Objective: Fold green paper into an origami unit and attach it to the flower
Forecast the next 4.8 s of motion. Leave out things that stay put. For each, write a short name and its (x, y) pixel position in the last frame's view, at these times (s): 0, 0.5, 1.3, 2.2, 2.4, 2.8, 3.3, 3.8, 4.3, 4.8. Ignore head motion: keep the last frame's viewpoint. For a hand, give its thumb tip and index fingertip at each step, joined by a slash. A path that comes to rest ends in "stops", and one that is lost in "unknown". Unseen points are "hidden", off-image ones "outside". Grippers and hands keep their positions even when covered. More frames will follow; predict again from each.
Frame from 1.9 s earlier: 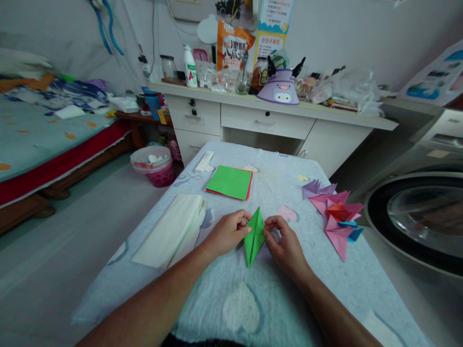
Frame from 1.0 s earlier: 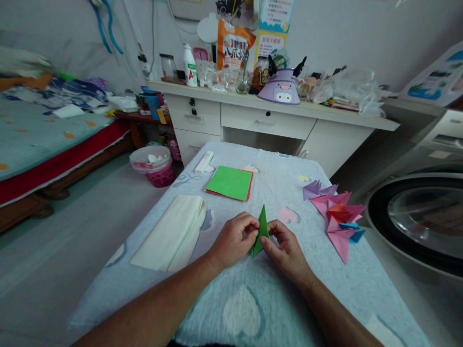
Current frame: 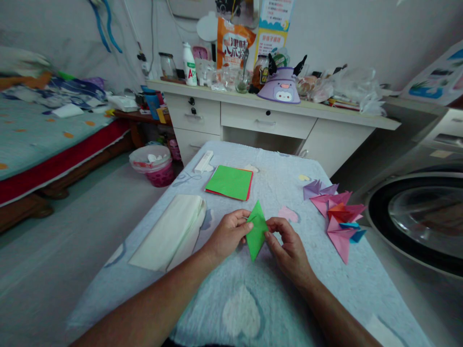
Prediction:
left hand: (257, 224)/(257, 221) (254, 223)/(254, 216) (262, 233)/(261, 229) (258, 228)/(255, 236) (256, 225)/(253, 236) (261, 232)/(253, 239) (261, 230)/(254, 239) (257, 229)/(248, 235) (249, 230)/(246, 226) (246, 231)/(248, 227)
right hand: (267, 233)/(266, 229) (264, 239)/(260, 232) (266, 231)/(268, 237) (264, 233)/(265, 239) (265, 232)/(265, 239) (262, 234)/(264, 241) (262, 233)/(264, 241) (263, 231)/(265, 243) (262, 232)/(262, 234) (257, 240)/(247, 228)

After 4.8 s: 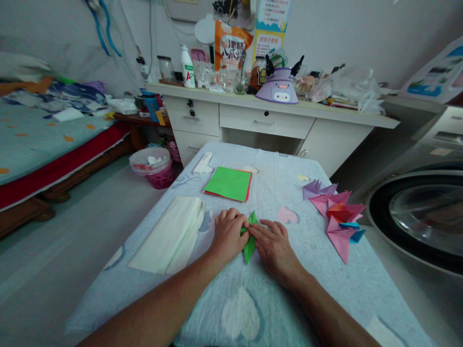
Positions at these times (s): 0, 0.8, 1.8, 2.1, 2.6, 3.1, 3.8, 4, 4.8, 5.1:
green folded origami unit: (250, 238) (250, 239) (252, 237) (251, 236) (253, 233) (253, 233) (253, 232) (253, 232) (255, 230) (259, 225)
left hand: (245, 232)/(247, 228) (248, 233)/(247, 231) (248, 232)/(246, 224) (247, 233)/(243, 228) (252, 229)/(248, 221) (254, 227)/(248, 213) (250, 227)/(246, 221) (251, 226)/(247, 221) (250, 222)/(255, 227) (257, 231)/(254, 234)
right hand: (256, 241)/(246, 229) (252, 241)/(249, 220) (261, 234)/(259, 228) (256, 235)/(260, 232) (260, 230)/(262, 228) (260, 229)/(261, 227) (262, 229)/(260, 226) (263, 229)/(261, 226) (267, 226)/(268, 226) (270, 224)/(271, 226)

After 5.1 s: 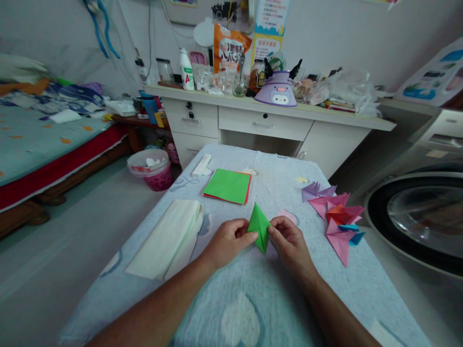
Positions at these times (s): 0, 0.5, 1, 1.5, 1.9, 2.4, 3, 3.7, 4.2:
green folded origami unit: (259, 228) (256, 229) (258, 229) (258, 228) (261, 228) (267, 228) stops
left hand: (257, 235)/(254, 238) (254, 232)/(251, 236) (254, 232)/(250, 239) (254, 233)/(249, 240) (257, 233)/(254, 238) (263, 237)/(265, 235) stops
right hand: (269, 227)/(271, 229) (263, 231)/(263, 228) (262, 232)/(264, 228) (261, 233)/(262, 235) (263, 233)/(263, 233) (268, 232)/(266, 235) stops

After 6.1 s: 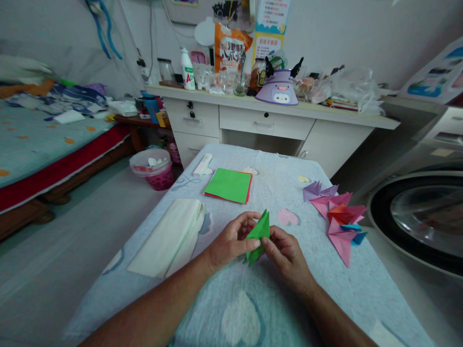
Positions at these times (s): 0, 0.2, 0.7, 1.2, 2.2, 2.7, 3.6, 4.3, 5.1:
green folded origami unit: (259, 235) (260, 234) (263, 225) (265, 231) (264, 235) (264, 235) (264, 237) (252, 226) (262, 257)
left hand: (262, 245)/(261, 220) (261, 240)/(259, 221) (257, 240)/(254, 232) (251, 239)/(257, 235) (257, 237)/(254, 219) (260, 243)/(258, 240) (258, 243)/(256, 243) (251, 223)/(246, 214) (270, 249)/(270, 250)
right hand: (261, 240)/(255, 242) (264, 237)/(258, 240) (265, 232)/(262, 236) (264, 235)/(261, 234) (267, 233)/(266, 232) (266, 234)/(266, 234) (275, 227)/(277, 219) (263, 237)/(268, 242) (268, 240)/(268, 239)

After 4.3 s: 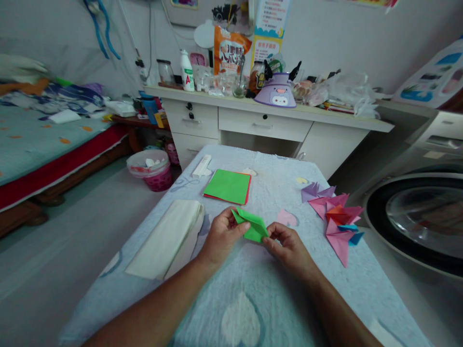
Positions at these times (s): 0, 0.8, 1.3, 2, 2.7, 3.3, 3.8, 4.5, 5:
green folded origami unit: (252, 227) (261, 258) (262, 257) stops
left hand: (251, 224)/(246, 215) (269, 250)/(269, 251) (269, 251)/(266, 252) (264, 246)/(254, 252) (267, 249)/(260, 252) (261, 245)/(252, 251) (259, 245)/(251, 251) (259, 245)/(252, 252) (265, 239)/(254, 250)
right hand: (263, 238)/(267, 242) (267, 240)/(267, 239) (272, 236)/(273, 239) (267, 239)/(268, 241) (266, 238)/(267, 244) (267, 232)/(270, 242) stops

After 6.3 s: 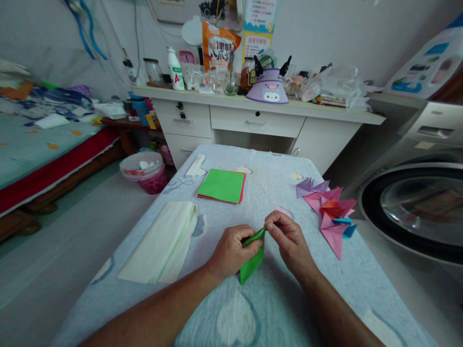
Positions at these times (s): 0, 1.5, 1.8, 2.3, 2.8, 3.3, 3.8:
green folded origami unit: (252, 255) (248, 244) (247, 245) (248, 247) (246, 249) (250, 242) (246, 243)
left hand: (258, 242)/(248, 250) (254, 231)/(250, 233) (252, 229)/(246, 236) (251, 226)/(244, 237) (243, 217)/(245, 225) (257, 233)/(250, 233) (254, 230)/(248, 233)
right hand: (268, 223)/(268, 228) (253, 235)/(256, 244) (253, 236)/(257, 245) (248, 239)/(254, 247) (247, 243)/(253, 251) (253, 234)/(254, 243) (253, 234)/(254, 238)

